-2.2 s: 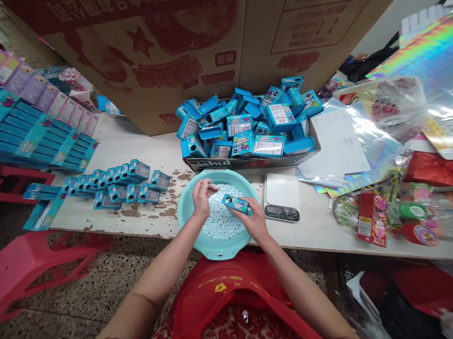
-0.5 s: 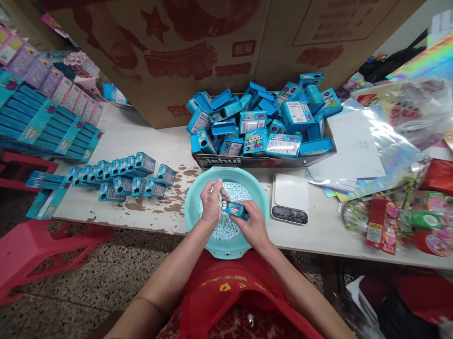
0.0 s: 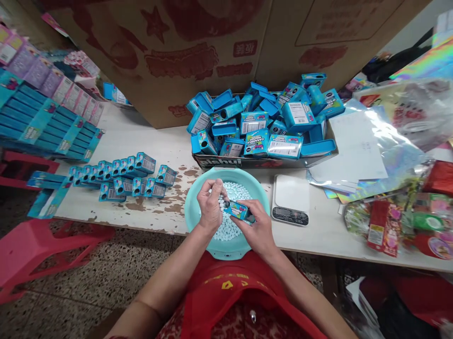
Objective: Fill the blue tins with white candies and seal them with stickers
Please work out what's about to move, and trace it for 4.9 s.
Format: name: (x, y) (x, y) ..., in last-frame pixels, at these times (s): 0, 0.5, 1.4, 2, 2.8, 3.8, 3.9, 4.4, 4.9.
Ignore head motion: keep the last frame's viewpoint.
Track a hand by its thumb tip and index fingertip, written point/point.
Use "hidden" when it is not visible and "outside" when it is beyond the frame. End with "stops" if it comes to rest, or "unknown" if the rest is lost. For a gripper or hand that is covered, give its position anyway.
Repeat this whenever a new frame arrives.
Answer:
blue candy tin: (239, 211) (239, 210) (301, 196) (300, 190) stops
blue candy tin: (231, 148) (231, 148) (231, 148) (253, 158) (253, 210) (237, 213) stops
left hand: (222, 179)/(222, 189) (227, 176)/(226, 189) (244, 166)/(246, 157) (244, 159)/(254, 154) (243, 229)/(242, 224) (227, 189)/(225, 197) (226, 187)/(226, 194) (234, 185)/(231, 192) (236, 188)/(233, 193)
right hand: (232, 213)/(235, 201) (236, 212)/(239, 203) (299, 200)/(306, 192) (292, 205)/(328, 186) (249, 214)/(256, 209) (231, 218)/(234, 210) (231, 217)/(235, 208) (235, 215)/(239, 207) (235, 215)/(239, 207)

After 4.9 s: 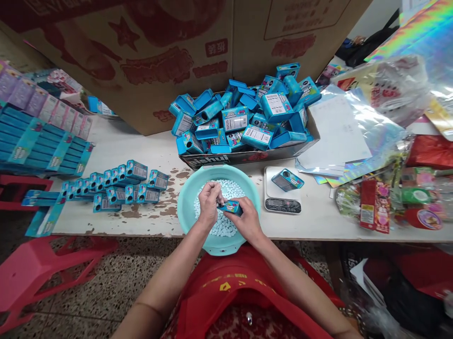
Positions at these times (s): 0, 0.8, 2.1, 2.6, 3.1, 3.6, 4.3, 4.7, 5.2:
blue candy tin: (229, 207) (247, 196) (225, 209) (226, 208) (226, 207) (230, 206) (264, 213) (320, 214) (324, 215)
left hand: (221, 184)/(220, 189) (246, 222)/(245, 217) (208, 181)/(209, 189) (214, 184)/(214, 192) (208, 180)/(212, 190) (202, 175)/(207, 185) (239, 195)/(236, 195) (286, 173)/(293, 174) (285, 169)/(290, 175)
right hand: (225, 211)/(229, 202) (242, 198)/(250, 192) (221, 211)/(223, 203) (221, 211)/(224, 203) (223, 212)/(225, 203) (227, 211)/(231, 201) (262, 217)/(268, 206) (319, 215)/(326, 210) (325, 214)/(330, 211)

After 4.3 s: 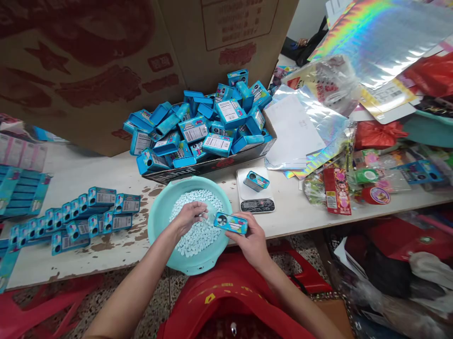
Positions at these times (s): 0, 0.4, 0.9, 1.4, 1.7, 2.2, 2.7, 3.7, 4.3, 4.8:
blue candy tin: (231, 223) (295, 207) (303, 205) (301, 210) (302, 213) (298, 214) (298, 212) (290, 204) (307, 201) (301, 199)
left hand: (208, 207)/(206, 208) (250, 177)/(256, 178) (250, 173)/(256, 177) (241, 173)/(246, 172) (221, 188)/(221, 187) (226, 186)/(228, 186) (195, 239)/(194, 233) (227, 175)/(226, 189) (252, 144)/(249, 158) (227, 158)/(227, 168)
right hand: (226, 230)/(232, 216) (282, 214)/(289, 208) (289, 212)/(295, 207) (289, 215)/(296, 210) (291, 217)/(298, 213) (287, 218)/(295, 214) (288, 215)/(297, 212) (283, 210)/(290, 206) (295, 209)/(302, 207) (292, 207)/(299, 205)

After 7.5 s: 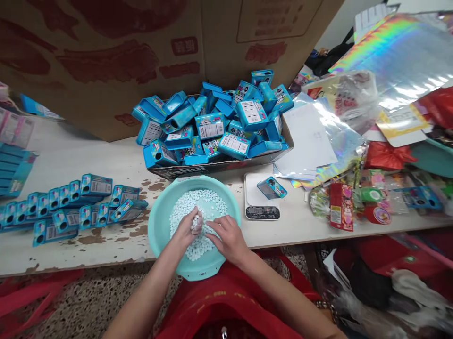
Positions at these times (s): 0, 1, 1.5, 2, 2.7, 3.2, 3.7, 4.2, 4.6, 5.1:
blue candy tin: (272, 188) (219, 214) (216, 212) (268, 186) stops
blue candy tin: hidden hidden hidden hidden (201, 201) (219, 232) (259, 226) (274, 226) (297, 224) (296, 222)
left hand: (200, 204)/(201, 214) (201, 182)/(205, 199) (190, 183)/(198, 192) (190, 166)/(193, 159) (187, 212)/(190, 192) (202, 220)/(205, 214) (208, 235)/(205, 238) (232, 179)/(231, 193) (283, 153)/(271, 168) (273, 149)/(268, 164)
right hand: (206, 235)/(204, 223) (216, 215)/(217, 207) (213, 217)/(215, 207) (265, 185)/(272, 180) (236, 231)/(251, 215) (220, 243)/(223, 232) (258, 231)/(259, 225) (275, 230)/(274, 227) (296, 227)/(295, 227) (296, 226)/(294, 225)

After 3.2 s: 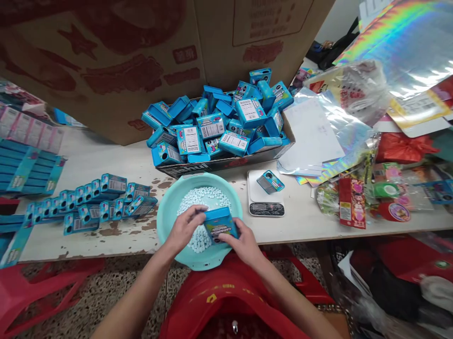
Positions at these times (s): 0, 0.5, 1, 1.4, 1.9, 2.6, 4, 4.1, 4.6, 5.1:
blue candy tin: (270, 182) (270, 182) (270, 182) (270, 182) (270, 182) (270, 182) (139, 224) (132, 231) (128, 225) (128, 225)
blue candy tin: (220, 224) (260, 220) (275, 219) (300, 219) (300, 217) (303, 225) (255, 214) (248, 212) (217, 232) (248, 224)
left hand: (204, 212)/(207, 207) (212, 229)/(210, 232) (232, 175)/(232, 187) (281, 147)/(271, 163) (272, 144)/(268, 159) (214, 189)/(211, 195) (141, 228)/(129, 221) (133, 232)/(125, 230) (185, 240)/(189, 223) (197, 200)/(197, 195)
right hand: (220, 233)/(224, 225) (258, 224)/(261, 219) (275, 223)/(276, 221) (298, 222)/(298, 222) (298, 220)/(298, 221) (300, 228)/(300, 227) (260, 215)/(262, 206) (251, 210)/(255, 201) (219, 230)/(225, 214) (246, 221)/(250, 215)

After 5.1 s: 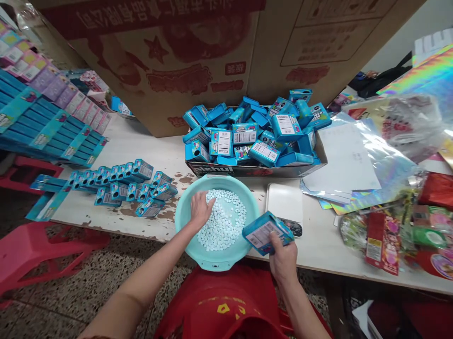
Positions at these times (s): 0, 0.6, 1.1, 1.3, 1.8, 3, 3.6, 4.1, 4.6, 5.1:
blue candy tin: (268, 234) (252, 222) (236, 222) (225, 227) (222, 227) (228, 226) (234, 225) (242, 225) (224, 229) (229, 230)
left hand: (217, 199)/(216, 194) (232, 244)/(229, 237) (217, 224)/(217, 226) (212, 207)/(210, 210) (209, 198)/(207, 201) (213, 199)/(215, 198) (217, 221)/(211, 214) (232, 236)/(231, 231) (211, 198)/(211, 208) (215, 196)/(215, 205)
right hand: (268, 229)/(270, 225) (248, 219)/(256, 220) (232, 224)/(239, 217) (222, 229)/(226, 222) (217, 231)/(222, 221) (222, 230)/(226, 220) (232, 228)/(236, 218) (236, 225)/(243, 217) (222, 231)/(224, 223) (223, 229)/(226, 221)

